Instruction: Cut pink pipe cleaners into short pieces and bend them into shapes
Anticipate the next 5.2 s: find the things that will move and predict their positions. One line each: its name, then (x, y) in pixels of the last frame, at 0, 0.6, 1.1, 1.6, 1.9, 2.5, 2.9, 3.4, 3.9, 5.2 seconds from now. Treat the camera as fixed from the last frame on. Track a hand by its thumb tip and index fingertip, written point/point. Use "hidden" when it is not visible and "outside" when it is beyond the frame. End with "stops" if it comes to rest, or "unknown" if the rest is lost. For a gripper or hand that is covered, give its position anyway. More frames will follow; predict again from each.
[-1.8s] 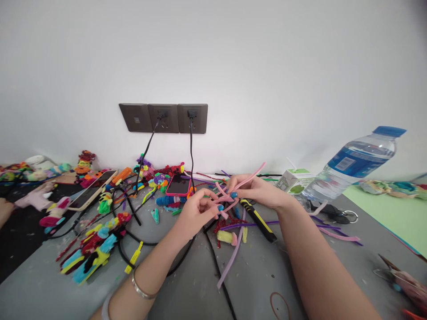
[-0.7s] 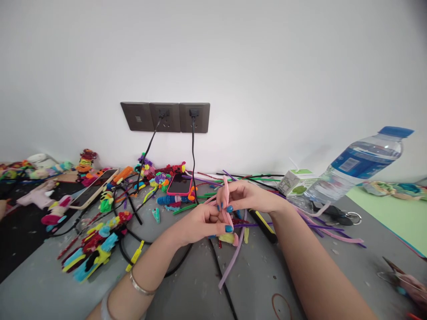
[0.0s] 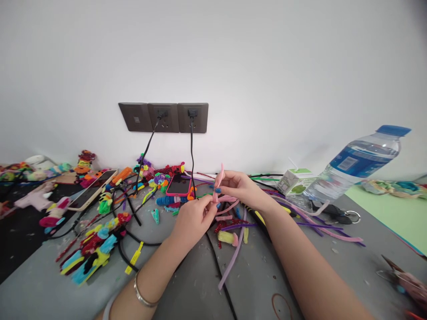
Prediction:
pink pipe cleaner: (218, 185) (218, 186) (220, 186) (219, 186) (221, 187) (217, 190) (218, 189) (215, 190) (213, 192) (218, 198)
left hand: (214, 205)/(217, 208) (213, 203)/(214, 211) (213, 201)/(218, 210) (215, 203)/(220, 209) (211, 195)/(210, 192) (204, 187)/(201, 185) (205, 189)/(203, 188) (206, 190)/(204, 188) (203, 188)/(198, 189) (230, 218)/(221, 207)
right hand: (216, 189)/(217, 188) (215, 190)/(218, 189) (218, 188)/(220, 187) (217, 189)/(220, 188) (215, 190)/(221, 189) (209, 192)/(215, 194) (210, 192)/(216, 192) (211, 194)/(218, 192) (213, 196)/(212, 194) (216, 198)/(215, 200)

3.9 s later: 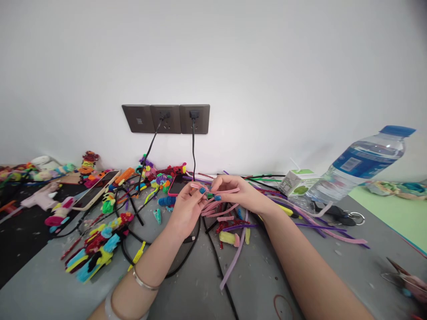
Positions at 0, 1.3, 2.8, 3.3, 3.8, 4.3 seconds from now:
pink pipe cleaner: (215, 193) (219, 198) (217, 197) (217, 196) (219, 197) (214, 184)
left hand: (205, 188)/(199, 189) (231, 219)/(223, 208) (223, 197)/(230, 206) (222, 197)/(231, 205) (221, 200)/(231, 207) (213, 189)/(220, 189)
right hand: (215, 197)/(213, 194) (217, 198)/(217, 201) (216, 191)/(214, 191) (217, 191)/(215, 189) (218, 194)/(218, 192) (216, 182)/(219, 174)

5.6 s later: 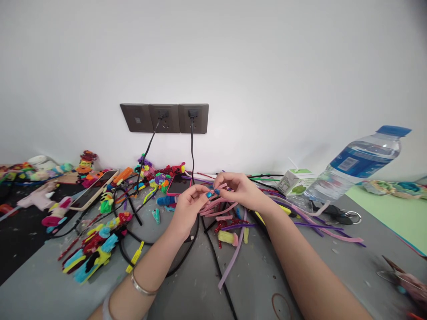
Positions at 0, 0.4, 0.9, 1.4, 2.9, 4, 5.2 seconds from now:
pink pipe cleaner: (213, 193) (209, 193) (206, 188) (205, 189) (211, 192) (208, 191) (212, 188)
right hand: (216, 192)/(217, 192) (214, 195)/(216, 196) (213, 195)/(211, 197) (212, 194)/(211, 195) (214, 187)/(216, 188) (211, 189)/(210, 186) (214, 185)/(213, 186)

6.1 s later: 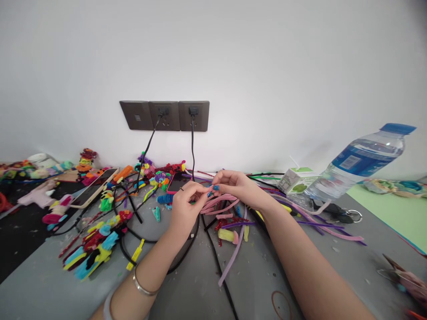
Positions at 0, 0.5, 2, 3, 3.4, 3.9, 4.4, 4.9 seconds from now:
pink pipe cleaner: (210, 189) (210, 190) (208, 189) (199, 190) (198, 190) hidden hidden hidden
short pink pipe cleaner piece: (224, 216) (224, 216) (224, 216) (221, 217) (219, 204) (215, 195) (212, 193) (213, 190)
left hand: (206, 193)/(210, 195) (210, 196)/(208, 193) (204, 194)/(208, 194) (207, 190)/(204, 192) (207, 188)/(209, 185) (217, 196)/(214, 195) (212, 191)/(211, 196) (215, 192)/(213, 198)
right hand: (213, 187)/(213, 186) (212, 187)/(212, 186) (211, 189)/(212, 189) (224, 220)/(225, 219) (222, 206)/(226, 206) (218, 195)/(217, 196) (218, 192)/(214, 192) (217, 191)/(213, 186)

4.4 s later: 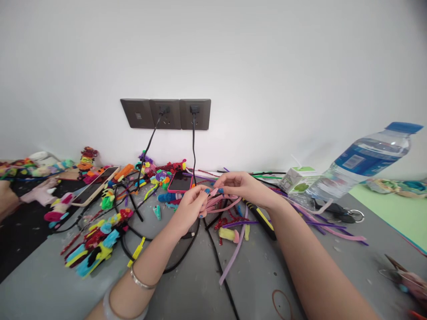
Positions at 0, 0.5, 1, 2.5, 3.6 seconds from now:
short pink pipe cleaner piece: (213, 192) (214, 189) (210, 185) (210, 193) (197, 194)
left hand: (213, 190)/(212, 195) (216, 190)/(214, 197) (213, 187)/(210, 193) (209, 196)/(208, 203) (199, 182)/(194, 190)
right hand: (219, 191)/(215, 191) (219, 190)/(215, 185) (211, 190)/(213, 190) (213, 188)/(214, 189) (214, 205)/(213, 206)

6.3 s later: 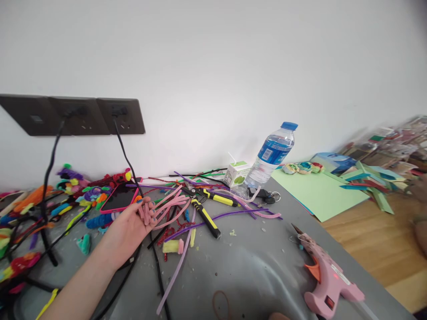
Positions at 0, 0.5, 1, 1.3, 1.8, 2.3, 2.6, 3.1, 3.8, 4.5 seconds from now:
short pink pipe cleaner piece: (145, 213) (140, 215) (134, 217) (142, 216) (149, 216) (149, 221) (144, 222) (147, 214) (152, 204) (148, 202)
pink pipe cleaner: (171, 204) (171, 204) (168, 209) (177, 186) (174, 189) (175, 189) (171, 196) (162, 205) (181, 177) (180, 185)
left hand: (143, 204)/(148, 200) (143, 199)/(146, 203) (135, 197)/(142, 203) (147, 214)/(153, 198) (155, 220)/(159, 197) (154, 221)/(159, 194) (147, 201)/(154, 192) (144, 198)/(155, 194) (154, 208)/(152, 203) (147, 204)/(148, 203)

